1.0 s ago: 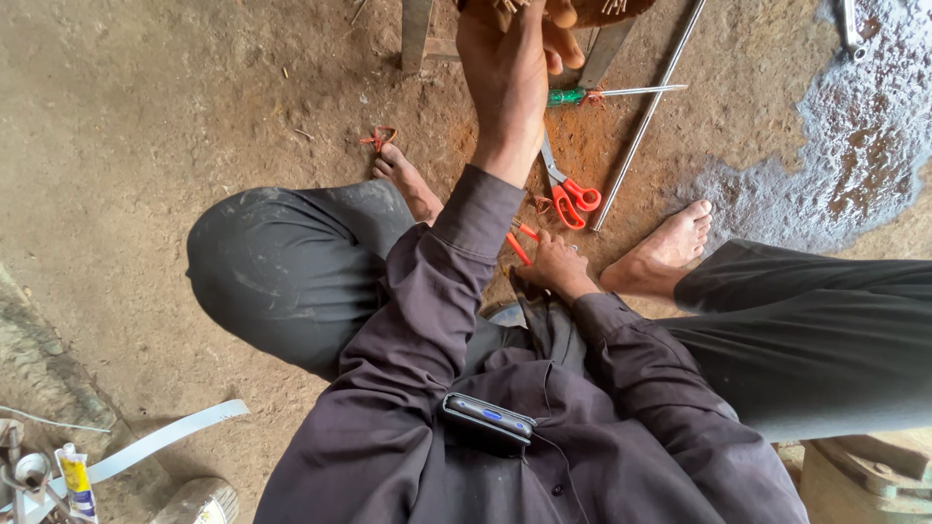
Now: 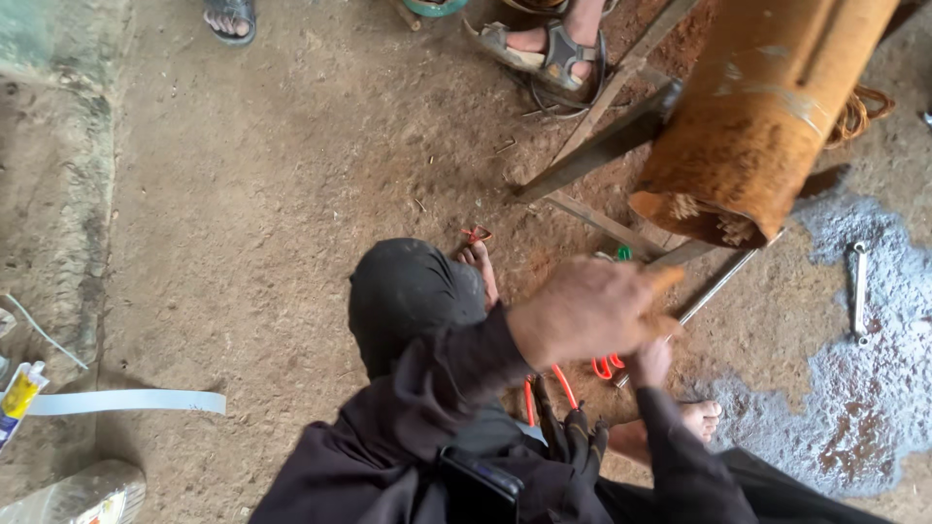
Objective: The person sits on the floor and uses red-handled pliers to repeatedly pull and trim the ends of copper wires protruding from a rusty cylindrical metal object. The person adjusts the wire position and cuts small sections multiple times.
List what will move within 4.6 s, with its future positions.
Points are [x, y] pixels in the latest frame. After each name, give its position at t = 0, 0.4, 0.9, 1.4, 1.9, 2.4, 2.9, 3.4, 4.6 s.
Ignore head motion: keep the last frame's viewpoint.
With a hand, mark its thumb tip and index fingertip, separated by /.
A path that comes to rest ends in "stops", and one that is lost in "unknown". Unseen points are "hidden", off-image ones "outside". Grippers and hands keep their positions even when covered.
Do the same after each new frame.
green-handled screwdriver: [629, 256] [495, 153] hidden hidden hidden hidden hidden hidden hidden
left hand: [678, 337]/[673, 273] [694, 398]/[738, 340] [659, 342]/[702, 311] [671, 274]/[699, 260] [653, 228]/[664, 217] [696, 238]/[693, 208] [683, 243]/[682, 203] [683, 215]/[687, 222] [672, 229]/[681, 220]
right hand: [624, 321]/[630, 329] [548, 170]/[523, 197] [505, 159]/[497, 160] [618, 313]/[613, 300] [634, 325]/[628, 302] [623, 341]/[614, 323] [638, 350]/[626, 331] [623, 344]/[616, 327] [516, 391]/[528, 394]

